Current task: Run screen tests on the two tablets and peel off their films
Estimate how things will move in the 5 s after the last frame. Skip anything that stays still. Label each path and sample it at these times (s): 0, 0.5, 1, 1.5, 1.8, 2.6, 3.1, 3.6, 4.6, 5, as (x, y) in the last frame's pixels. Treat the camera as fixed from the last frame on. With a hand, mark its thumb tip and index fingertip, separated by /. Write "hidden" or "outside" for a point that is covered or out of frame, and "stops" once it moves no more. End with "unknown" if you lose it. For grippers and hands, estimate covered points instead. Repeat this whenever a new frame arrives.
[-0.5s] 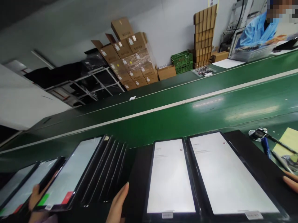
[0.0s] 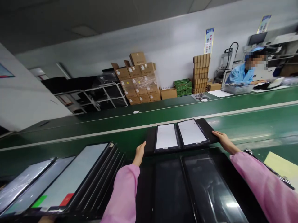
clear protective film: (212, 189) (212, 189) (212, 189) (212, 189) (212, 189) (212, 189) (212, 189) (212, 189) (204, 162) (195, 151)
left hand: (147, 138)/(146, 140) (182, 165)/(182, 159) (178, 164)/(178, 162) (155, 219)/(152, 184) outside/(137, 212) (153, 173)/(152, 165) (153, 157)/(155, 159) (158, 158)/(158, 160) (190, 150)/(185, 151) (182, 140)/(176, 142)
right hand: (207, 129)/(208, 131) (207, 156)/(207, 154) (209, 160)/(210, 161) (228, 192)/(221, 176) outside/(230, 199) (215, 172)/(209, 166) (208, 152)/(207, 156) (208, 150)/(206, 155) (213, 147)/(207, 152) (212, 147)/(207, 148)

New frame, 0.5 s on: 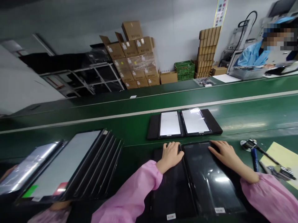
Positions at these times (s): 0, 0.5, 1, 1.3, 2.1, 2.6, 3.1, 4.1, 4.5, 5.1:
clear protective film: (210, 175) (210, 175) (210, 175) (210, 175) (210, 175) (210, 175) (210, 175) (204, 151) (196, 140) (198, 141)
left hand: (180, 152)/(180, 146) (176, 151)/(177, 149) (154, 197)/(150, 169) outside/(136, 192) (151, 160)/(150, 151) (151, 144)/(153, 145) (156, 146)/(156, 147) (191, 139)/(185, 140) (183, 129)/(176, 130) (181, 127)/(176, 130)
right hand: (207, 144)/(206, 142) (208, 148)/(208, 149) (225, 178)/(219, 163) (227, 219)/(227, 185) (214, 160)/(208, 153) (208, 140)/(206, 144) (209, 138)/(206, 143) (215, 136)/(207, 140) (214, 136)/(208, 137) (222, 180)/(215, 163)

